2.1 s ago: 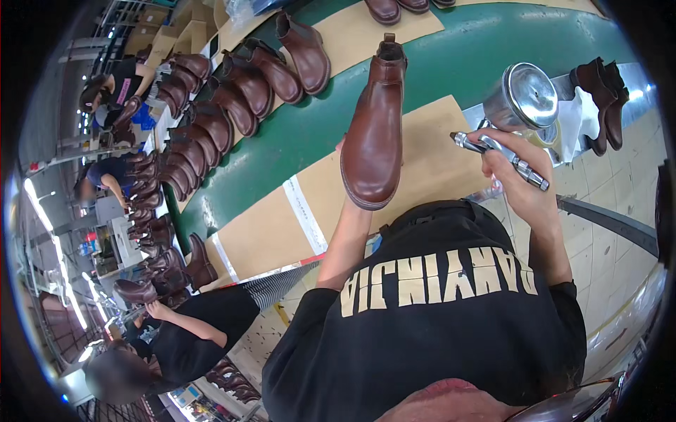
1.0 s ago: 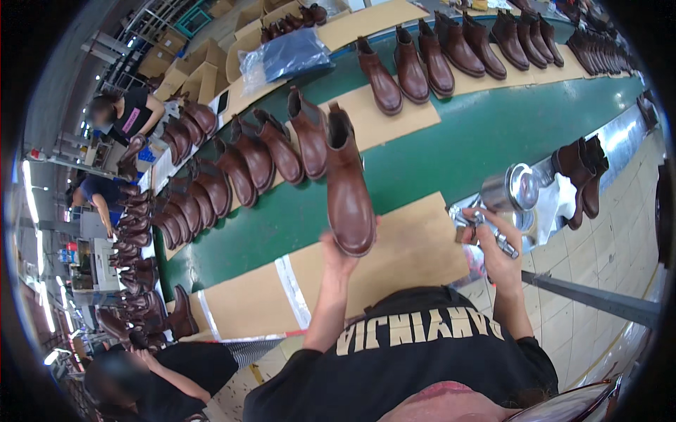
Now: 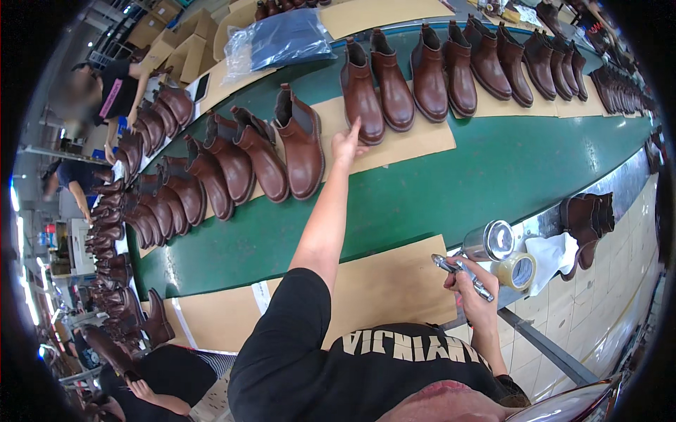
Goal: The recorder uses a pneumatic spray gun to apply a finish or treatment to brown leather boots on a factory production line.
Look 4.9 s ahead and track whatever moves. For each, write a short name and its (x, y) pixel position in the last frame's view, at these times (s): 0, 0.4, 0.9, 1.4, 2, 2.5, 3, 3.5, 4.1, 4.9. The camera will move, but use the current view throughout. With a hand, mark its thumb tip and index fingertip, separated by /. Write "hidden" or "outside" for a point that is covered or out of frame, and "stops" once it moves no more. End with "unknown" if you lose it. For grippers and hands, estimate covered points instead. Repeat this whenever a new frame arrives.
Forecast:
metal spray gun with cup: (477, 258) (468, 266) (475, 293) (496, 319) (500, 373) (481, 381) (488, 377) (453, 378) (476, 389) (521, 361)
brown leather ankle boot: (300, 142) (300, 142) (310, 122) (329, 188) (342, 239) (348, 250) (342, 250) (339, 246) (344, 252) (347, 266)
left hand: (360, 121)/(359, 130) (305, 186)/(302, 189) (317, 148)/(319, 157) (299, 219)/(347, 196) (373, 281)/(359, 257) (378, 290)/(362, 265) (378, 293)/(360, 266) (370, 289)/(356, 263) (368, 298)/(358, 268) (340, 303)/(351, 276)
right hand: (459, 273)/(450, 261) (450, 283)/(442, 273) (453, 308)/(446, 295) (476, 333)/(467, 316) (464, 387)/(462, 360) (429, 399)/(433, 370) (441, 394)/(443, 367) (412, 398)/(412, 381) (428, 406)/(430, 387) (481, 373)/(484, 345)

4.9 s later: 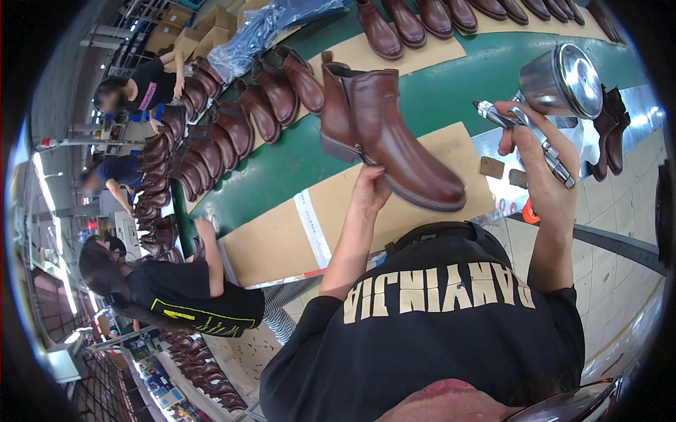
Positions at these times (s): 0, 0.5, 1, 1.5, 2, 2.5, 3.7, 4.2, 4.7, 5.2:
metal spray gun with cup: (543, 111) (523, 111) (515, 119) (503, 160) (526, 138) (549, 109) (512, 128) (495, 109) (478, 100) (471, 105)
brown leather ankle boot: (382, 132) (369, 152) (368, 145) (364, 142) (366, 150) (362, 156) (366, 142) (358, 97) (328, 47) (347, 46)
left hand: (380, 162)/(388, 146) (371, 152)/(409, 147) (367, 152)/(421, 159) (356, 148)/(420, 164) (351, 157)/(416, 178) (354, 160)/(417, 173) (343, 152)/(371, 144) (356, 118)/(363, 113) (371, 68)/(330, 65) (339, 99)/(323, 106)
right hand: (513, 132)/(503, 110) (484, 149)/(477, 120) (480, 158)/(474, 130) (472, 199)/(466, 174) (492, 170)/(487, 146) (520, 122)/(507, 104) (493, 158)/(480, 139) (479, 128)/(469, 124) (468, 116)/(460, 114) (462, 120)/(452, 118)

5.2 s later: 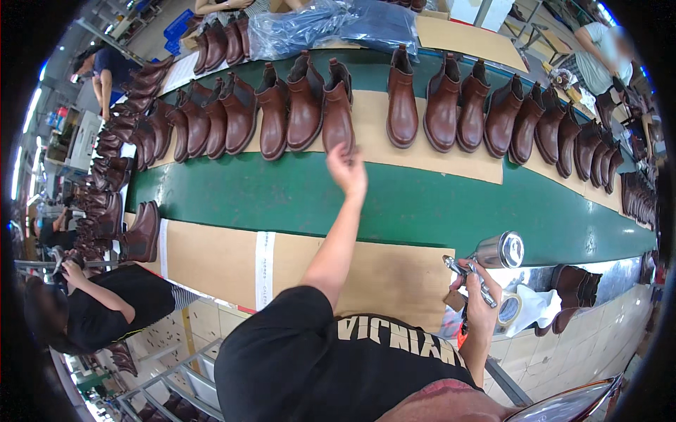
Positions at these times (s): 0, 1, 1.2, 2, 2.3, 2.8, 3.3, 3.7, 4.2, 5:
metal spray gun with cup: (486, 266) (488, 314) (498, 327) (506, 348) (503, 353) (467, 362) (491, 349) (520, 345) (504, 351) (513, 345)
brown leather ankle boot: (337, 110) (313, 110) (348, 156) (373, 234) (375, 232) (369, 231) (371, 241) (370, 245) (357, 261) (359, 273)
left hand: (360, 150)/(340, 145) (280, 148)/(317, 118) (333, 191)/(348, 173) (381, 278)/(378, 253) (381, 278)/(381, 255) (378, 277)/(380, 258) (370, 287)/(374, 259) (358, 282)/(366, 257) (332, 253)/(374, 261) (342, 272)/(380, 299)
right hand: (470, 275)/(462, 263) (468, 324)/(462, 310) (471, 338)/(468, 320) (457, 364)/(463, 336) (455, 371)/(460, 343) (419, 384)/(421, 356) (444, 363)/(451, 342) (485, 353)/(486, 326) (459, 362)/(467, 339) (446, 350)/(479, 316)

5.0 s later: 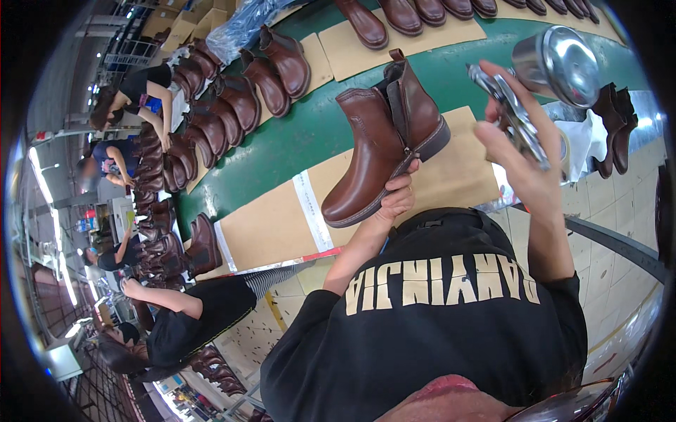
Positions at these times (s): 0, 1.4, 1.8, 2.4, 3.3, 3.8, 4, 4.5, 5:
metal spray gun with cup: (537, 90) (513, 120) (501, 149) (531, 129) (487, 134) (529, 107) (532, 115) (512, 113) (499, 94)
brown leather ankle boot: (382, 142) (383, 140) (375, 139) (379, 145) (368, 115) (372, 123) (365, 120) (370, 133) (337, 70)
left hand: (373, 158)/(418, 163) (379, 158)/(413, 167) (371, 155)/(402, 163) (368, 155)/(406, 150) (372, 160)/(368, 135) (371, 165)/(371, 139) (384, 167)/(375, 143) (355, 152)/(364, 140) (332, 106)/(351, 91)
right hand: (475, 128)/(482, 82) (482, 157)/(468, 133) (472, 192)/(463, 170) (509, 158)/(490, 139) (461, 176)/(451, 156) (503, 130)/(491, 116) (509, 133)/(493, 117) (493, 139)/(478, 126) (484, 112)/(472, 106)

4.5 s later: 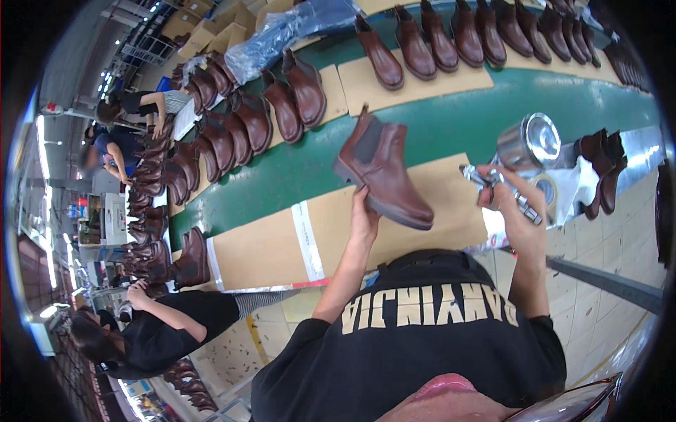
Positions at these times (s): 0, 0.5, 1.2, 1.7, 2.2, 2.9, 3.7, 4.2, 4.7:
metal spray gun with cup: (515, 165) (504, 146) (486, 124) (506, 155) (477, 161) (480, 165) (488, 144) (481, 134) (482, 145)
brown leather ankle boot: (380, 171) (353, 101) (342, 82) (317, 115) (355, 127) (353, 127) (347, 113) (361, 72) (354, 58)
left hand: (365, 187)/(372, 177) (349, 141)/(366, 129) (359, 145)/(369, 120) (347, 150)/(345, 130) (418, 168)/(379, 149) (415, 166)/(375, 144) (373, 150)/(348, 138) (352, 97)/(360, 97) (350, 80)/(357, 85)
right hand: (497, 186)/(485, 174) (490, 161)/(479, 155) (473, 144)/(462, 136) (490, 175)/(475, 165) (440, 199)/(433, 171) (446, 202)/(438, 176) (471, 162)/(461, 152) (467, 145)/(459, 144) (469, 157)/(460, 154)

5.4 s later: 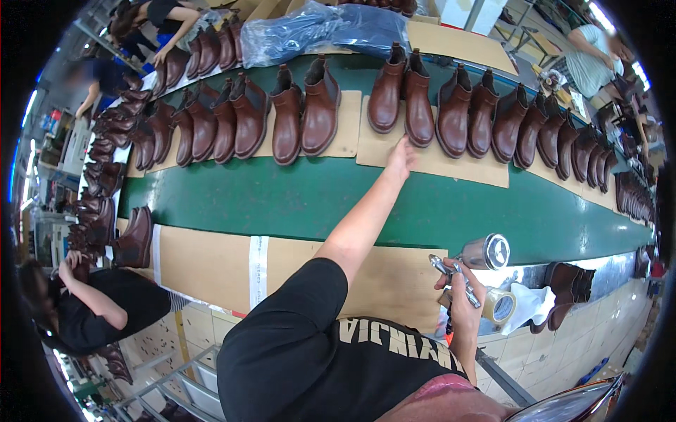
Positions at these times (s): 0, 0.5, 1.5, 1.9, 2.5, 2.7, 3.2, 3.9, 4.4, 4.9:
metal spray gun with cup: (473, 266) (468, 266) (484, 301) (493, 328) (491, 338) (491, 337) (466, 339) (495, 346) (483, 346) (507, 325)
brown leather ankle boot: (320, 108) (323, 106) (294, 277) (344, 305) (365, 334) (366, 340) (368, 350) (370, 340) (373, 324) (355, 310)
left hand: (401, 137)/(403, 145) (309, 131)/(310, 141) (325, 194)/(359, 183) (366, 253)/(361, 233) (370, 278)/(361, 252) (370, 277)/(359, 251) (370, 275)/(359, 244) (361, 278)/(355, 248) (358, 274)/(353, 241) (329, 249)/(345, 238)
right hand: (454, 273)/(446, 264) (450, 274)/(441, 265) (467, 306)/(457, 292) (464, 340)/(460, 316) (444, 357)/(447, 329) (446, 355)/(448, 327) (423, 356)/(426, 335) (453, 358)/(457, 330) (438, 360)/(441, 339) (478, 333)/(475, 308)

